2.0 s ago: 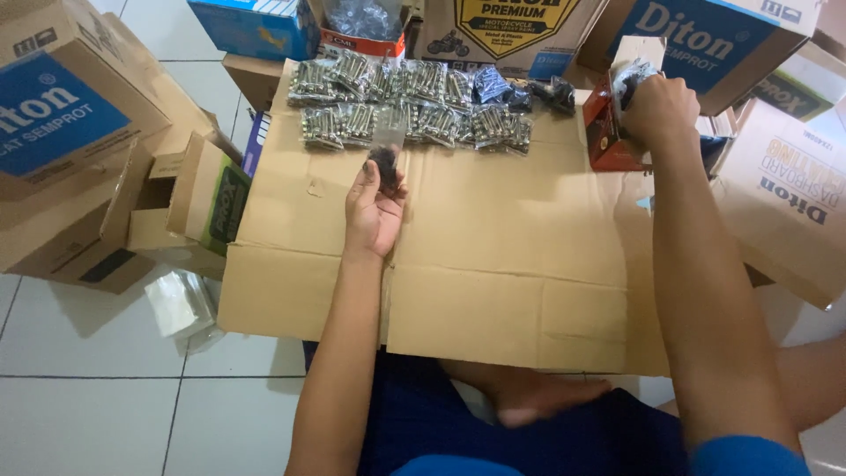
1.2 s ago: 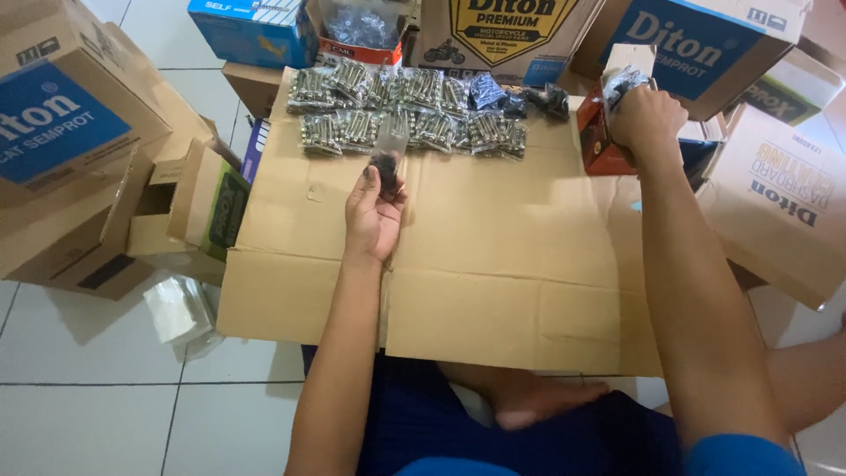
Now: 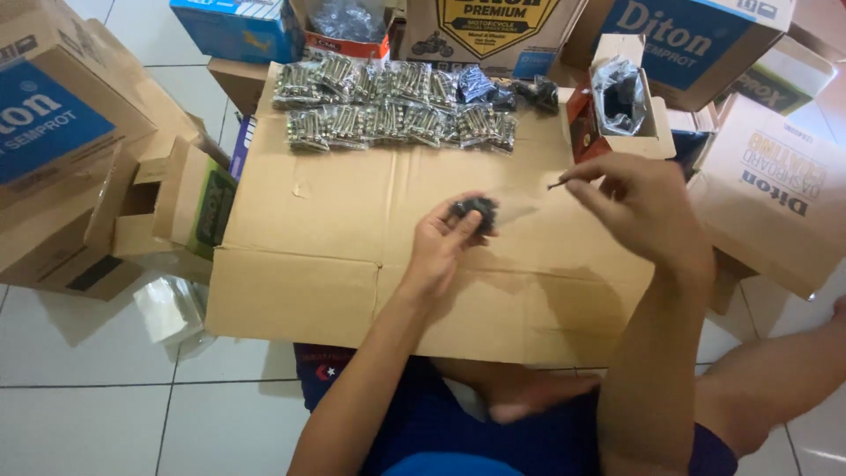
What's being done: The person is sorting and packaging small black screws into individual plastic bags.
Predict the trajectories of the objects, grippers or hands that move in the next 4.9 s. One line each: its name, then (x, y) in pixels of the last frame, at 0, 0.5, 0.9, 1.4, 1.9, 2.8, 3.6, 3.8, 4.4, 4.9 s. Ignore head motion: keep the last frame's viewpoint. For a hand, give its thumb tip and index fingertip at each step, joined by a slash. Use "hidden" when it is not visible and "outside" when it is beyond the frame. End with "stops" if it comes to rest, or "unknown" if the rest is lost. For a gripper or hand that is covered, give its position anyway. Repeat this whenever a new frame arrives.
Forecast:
small clear bag of black screws: (485, 214) (492, 225) (488, 226) (429, 194) (354, 183) (361, 188) (483, 208) stops
small black screw: hidden hidden hidden hidden hidden hidden (609, 100) (556, 156) (498, 196) hidden
left hand: (476, 219)/(479, 195) (487, 226)/(490, 204) (484, 225)/(489, 205) (414, 193)/(424, 179) (338, 189)/(351, 175) (347, 192)/(360, 179) (470, 209)/(476, 189) (474, 211)/(479, 188) (477, 211)/(479, 192) (470, 208)/(478, 191)
right hand: (574, 187)/(566, 180) (524, 244)/(514, 223) (521, 232)/(506, 222) (586, 137)/(588, 113) (614, 112)/(622, 109) (618, 104)/(627, 106) (609, 111)/(614, 103) (568, 161)/(569, 146) (517, 197)/(500, 199) (512, 205)/(500, 197)

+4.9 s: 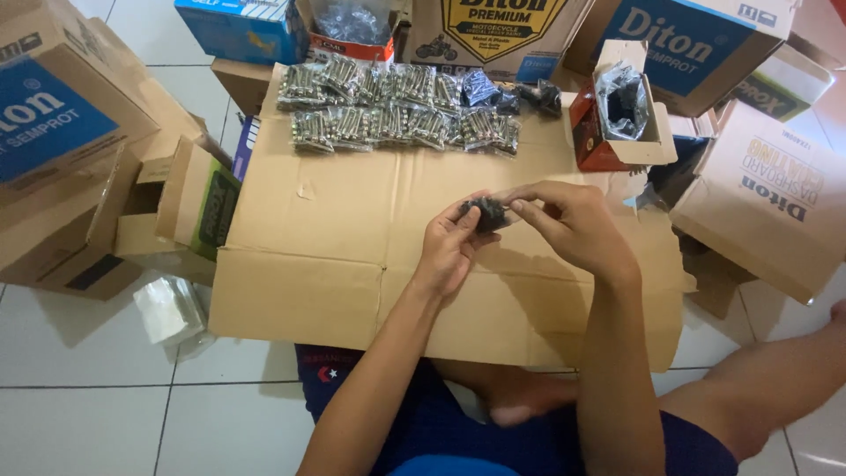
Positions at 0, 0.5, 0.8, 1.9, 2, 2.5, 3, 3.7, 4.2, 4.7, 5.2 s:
small clear bag of black screws: (492, 213) (490, 214) (521, 237) (494, 255) (494, 250) (518, 236) (491, 218) (454, 171) (462, 173) stops
left hand: (477, 210)/(485, 193) (486, 217)/(486, 195) (523, 239)/(484, 197) outside/(630, 457) (593, 466)/(587, 401) (484, 256)/(453, 220) (473, 218)/(476, 205) (438, 180)/(446, 168) (448, 184)/(455, 173) stops
right hand: (520, 207)/(508, 199) (522, 201)/(509, 200) (544, 225)/(533, 222) (524, 243)/(512, 241) (522, 242)/(510, 240) (539, 227)/(526, 225) (543, 186)/(540, 180) (618, 115)/(625, 109) (616, 116)/(627, 108) (618, 121)/(625, 114) (619, 119)/(626, 116)

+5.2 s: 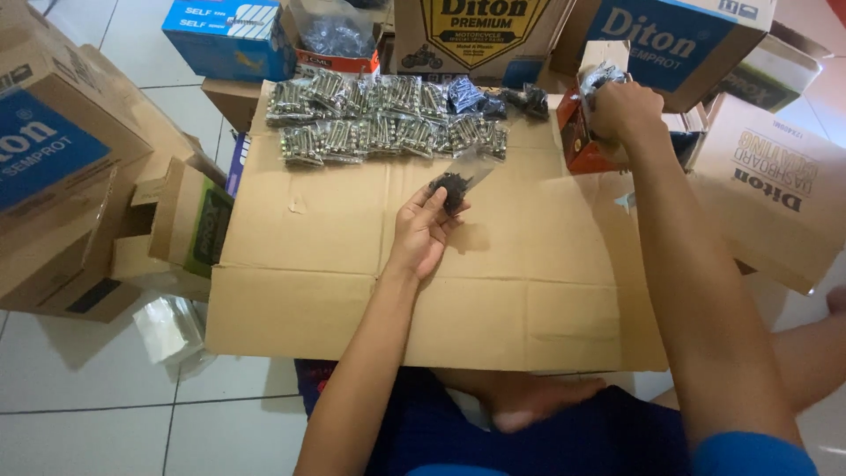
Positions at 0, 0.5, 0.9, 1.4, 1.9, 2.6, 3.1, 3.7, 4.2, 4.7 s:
small clear bag of black screws: (455, 186) (454, 184) (456, 184) (460, 190) (458, 193) (455, 193) (458, 193) (458, 187) (409, 173) (390, 166)
small black screw: hidden hidden hidden (595, 88) (479, 169) hidden hidden hidden hidden hidden
left hand: (440, 195)/(448, 183) (441, 194)/(448, 181) (442, 194)/(448, 181) (449, 197)/(454, 182) (448, 196)/(448, 180) (446, 196)/(447, 179) (451, 199)/(453, 183) (443, 195)/(448, 176) (398, 183)/(405, 172) (380, 181)/(388, 169)
right hand: (605, 121)/(612, 117) (607, 114)/(613, 108) (608, 102)/(610, 100) (603, 95)/(602, 94) (493, 173)/(476, 174) (475, 207)/(464, 192) (470, 193)/(461, 188) (558, 105)/(555, 84) (610, 120)/(610, 112) (607, 123)/(608, 115)

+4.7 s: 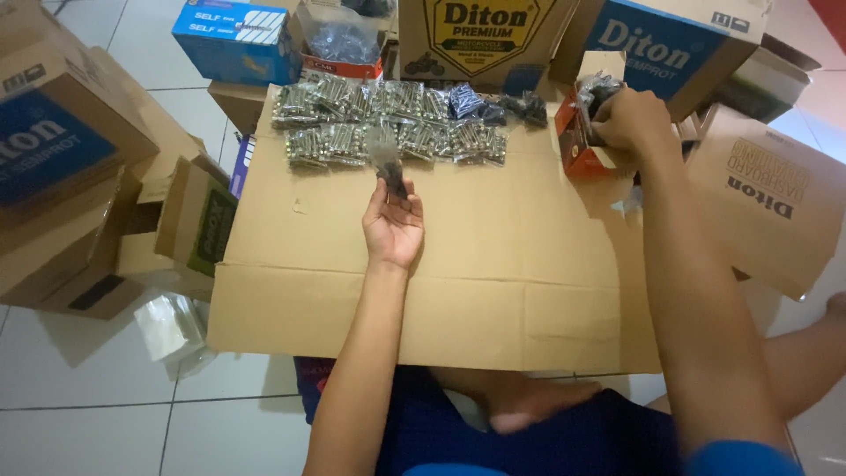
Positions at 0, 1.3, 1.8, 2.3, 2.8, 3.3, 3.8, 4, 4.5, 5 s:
small clear bag of black screws: (390, 169) (480, 206) (472, 212) (478, 211) (497, 160) (477, 139) (496, 161) (497, 160) stops
small black screw: hidden hidden hidden hidden hidden hidden (585, 106) (538, 137) (509, 148) hidden
left hand: (380, 183)/(388, 172) (473, 210)/(470, 184) (468, 214)/(468, 189) (470, 214)/(470, 191) (482, 165)/(488, 139) (465, 149)/(470, 129) (485, 165)/(491, 148) (484, 165)/(489, 148) (483, 158)/(487, 138) (487, 161)/(491, 140)
right hand: (601, 129)/(603, 121) (524, 190)/(519, 181) (492, 218)/(481, 207) (504, 205)/(499, 202) (599, 152)/(596, 136) (595, 148)/(596, 139) (590, 112)/(592, 99) (550, 134)/(550, 124) (530, 139)/(521, 129) (602, 132)/(614, 123)

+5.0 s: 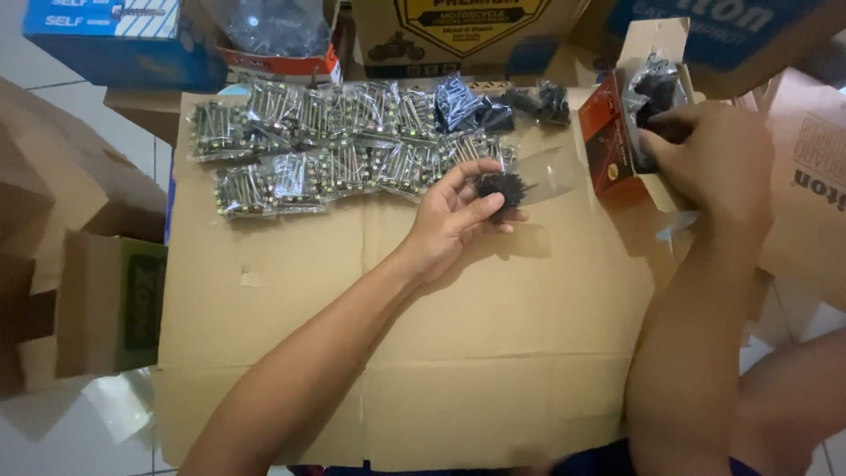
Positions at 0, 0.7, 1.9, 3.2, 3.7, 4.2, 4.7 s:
small clear bag of black screws: (510, 188) (512, 186) (511, 191) (507, 185) (482, 157) (350, 88) (384, 95)
left hand: (496, 203)/(499, 165) (497, 203)/(498, 164) (499, 208)/(500, 169) (500, 204)/(502, 165) (481, 187)/(470, 138) (354, 115)/(334, 73) (390, 129)/(376, 83)
right hand: (649, 134)/(665, 118) (656, 141)/(661, 130) (572, 178)/(552, 163) (551, 170)/(544, 165) (661, 104)/(665, 78) (653, 150)/(657, 133) (649, 144)/(646, 130)

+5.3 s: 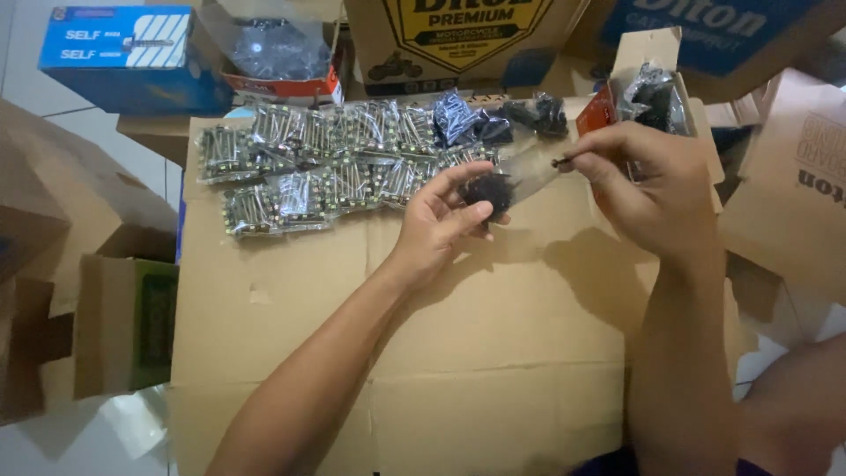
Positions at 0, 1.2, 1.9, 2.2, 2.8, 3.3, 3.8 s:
left hand: (487, 205)/(486, 156) (492, 216)/(496, 170) (493, 217)/(494, 170) (489, 212)/(486, 165) (493, 213)/(488, 161) (502, 221)/(496, 165) (501, 218)/(497, 167)
right hand: (579, 173)/(572, 165) (533, 197)/(531, 188) (541, 179)/(539, 174) (608, 122)/(607, 101) (654, 143)/(668, 124) (654, 141)/(660, 134) (668, 121)/(679, 122)

